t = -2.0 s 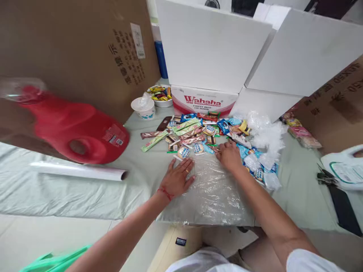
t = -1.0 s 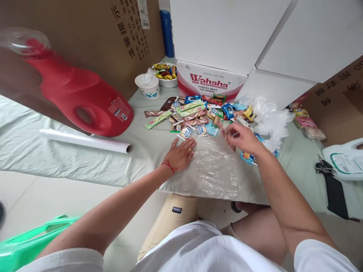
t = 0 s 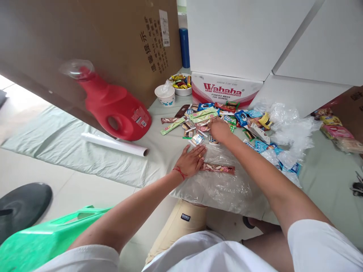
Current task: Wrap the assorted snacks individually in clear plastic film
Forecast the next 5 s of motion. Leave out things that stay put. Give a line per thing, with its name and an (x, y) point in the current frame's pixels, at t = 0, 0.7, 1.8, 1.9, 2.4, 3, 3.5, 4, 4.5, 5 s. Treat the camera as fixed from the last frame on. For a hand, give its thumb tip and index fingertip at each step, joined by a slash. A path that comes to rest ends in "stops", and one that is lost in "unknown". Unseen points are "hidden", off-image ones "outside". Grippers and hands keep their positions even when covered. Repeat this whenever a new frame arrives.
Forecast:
clear plastic film sheet: (222, 181) (222, 181) (222, 181) (222, 181) (222, 181) (222, 181) (222, 181) (222, 181) (217, 182) (208, 184)
brown snack stick packet: (204, 128) (211, 163) (217, 166) stops
brown snack stick packet: (206, 122) (206, 122) (213, 126) (217, 137) (213, 161) (213, 163) stops
brown snack stick packet: (170, 120) (170, 120) (170, 120) (170, 120) (170, 120) (167, 128) (218, 124) (208, 159) (216, 158) (216, 158)
left hand: (202, 158)/(208, 149) (201, 156)/(208, 149) (201, 156)/(207, 148) (201, 156)/(207, 148) (201, 156)/(207, 149) (201, 160)/(205, 157) (201, 157)/(207, 149) (198, 155)/(204, 148) (198, 154)/(197, 140) (193, 150)/(193, 151)
right hand: (211, 129)/(209, 126) (219, 165)/(215, 161) (220, 132)/(218, 129) (225, 141)/(220, 138) (219, 159)/(215, 156) (168, 124)/(170, 125) (218, 128)/(214, 120) (208, 159)/(205, 159) (223, 150)/(223, 140) (230, 152)/(229, 151)

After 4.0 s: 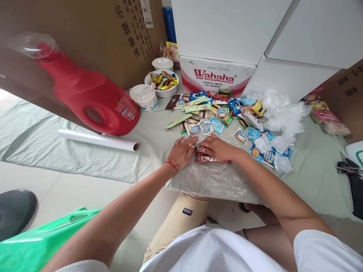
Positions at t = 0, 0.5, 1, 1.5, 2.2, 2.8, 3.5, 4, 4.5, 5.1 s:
clear plastic film sheet: (216, 174) (216, 169) (213, 168) (213, 171) (215, 169) (215, 170) (213, 168) (214, 169) (210, 168) (200, 160)
brown snack stick packet: (213, 160) (213, 160) (213, 160) (211, 165) (215, 165) (218, 167) (222, 162) (220, 166) (216, 166) hidden
brown snack stick packet: (210, 157) (210, 157) (210, 157) (211, 161) (214, 161) (217, 162) (221, 158) (218, 162) (215, 162) hidden
brown snack stick packet: (204, 154) (204, 154) (204, 154) (208, 161) (214, 162) (218, 163) (223, 160) (217, 164) (214, 168) hidden
brown snack stick packet: (203, 150) (211, 148) (211, 148) (211, 153) (212, 151) (214, 150) (218, 149) (214, 153) (213, 154) hidden
left hand: (192, 146)/(198, 138) (192, 145)/(191, 131) (187, 141)/(187, 142) (183, 166)/(192, 167) (194, 162)/(200, 152) (201, 165)/(205, 160) (210, 163)/(212, 162) (208, 175)/(216, 175) (207, 168)/(220, 162) (179, 149)/(180, 140)
right hand: (202, 150)/(200, 150) (218, 140)/(217, 130) (225, 141)/(224, 140) (232, 162)/(226, 158) (218, 196)/(214, 191) (219, 193)/(214, 189) (215, 172)/(209, 166) (214, 202)/(214, 184) (225, 172)/(219, 169) (210, 148)/(210, 149)

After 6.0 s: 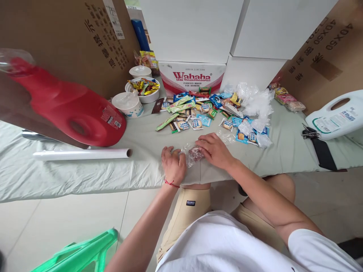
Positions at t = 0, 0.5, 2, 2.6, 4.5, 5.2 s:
clear plastic film sheet: (195, 155) (199, 153) (205, 146) (210, 146) hidden (269, 89)
left hand: (182, 154)/(183, 152) (190, 150)/(190, 152) (206, 153)/(209, 148) (214, 161)/(218, 148) (267, 145)/(270, 148) (268, 146)/(269, 151)
right hand: (202, 147)/(195, 143) (199, 156)/(193, 150) (214, 138)/(213, 137) (215, 166)/(207, 152) unknown

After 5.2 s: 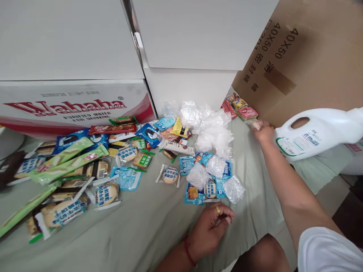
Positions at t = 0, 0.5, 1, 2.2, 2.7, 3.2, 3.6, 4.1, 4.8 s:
folded clear plastic film: (198, 176) (198, 176) (198, 176) (191, 180) (195, 172) (196, 172) (200, 182) (198, 176) (202, 168)
folded clear plastic film: (216, 166) (216, 166) (216, 166) (209, 164) (225, 159) (230, 156) (234, 153) stops
wrapped tan snack pack: (257, 125) (237, 107) (240, 107) stops
left hand: (233, 218)/(237, 221) (232, 217)/(237, 219) (207, 226)/(198, 226) (193, 177)/(186, 172) (184, 177)/(182, 178) (182, 181)/(180, 182) (191, 178)/(192, 180) (190, 179)/(188, 180) (180, 172)/(175, 174)
right hand: (254, 129)/(263, 122) (235, 113)/(245, 103) unknown

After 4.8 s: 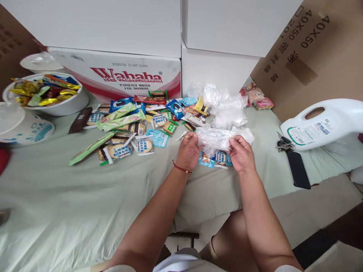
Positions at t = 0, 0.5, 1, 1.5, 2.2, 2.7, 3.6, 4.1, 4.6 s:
folded clear plastic film: (216, 140) (216, 138) (213, 147) (211, 151) (205, 151) (208, 150) (210, 156) (187, 179) (166, 185)
left hand: (201, 134)/(195, 138) (206, 139)/(200, 140) (210, 142)/(204, 142) (202, 135)/(198, 141) (200, 132)/(197, 141) (196, 130)/(193, 137) (203, 156)/(197, 158) (162, 193)/(154, 194) (107, 201)/(99, 207)
right hand: (229, 139)/(232, 142) (229, 138)/(232, 141) (226, 140)/(224, 142) (226, 140)/(226, 144) (212, 150)/(207, 149) (225, 144)/(223, 143) (221, 149)/(220, 146) (204, 160)/(202, 157) (204, 165)/(204, 160)

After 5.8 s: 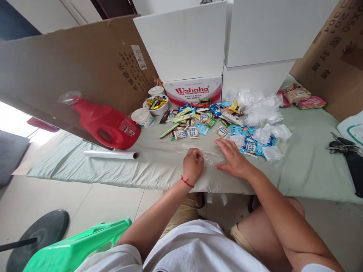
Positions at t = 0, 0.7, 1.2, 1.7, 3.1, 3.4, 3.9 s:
folded clear plastic film: (210, 159) (201, 168) (208, 159) (209, 156) (205, 164) (201, 159) (202, 158)
left hand: (200, 158)/(201, 158) (176, 176)/(173, 171) (189, 149)/(189, 155) unknown
right hand: (214, 163)/(212, 143) (225, 154)/(224, 157) (230, 159)/(229, 159) (212, 150)/(219, 132) (224, 146)/(227, 151) (223, 147)/(226, 151) (222, 149)/(220, 147)

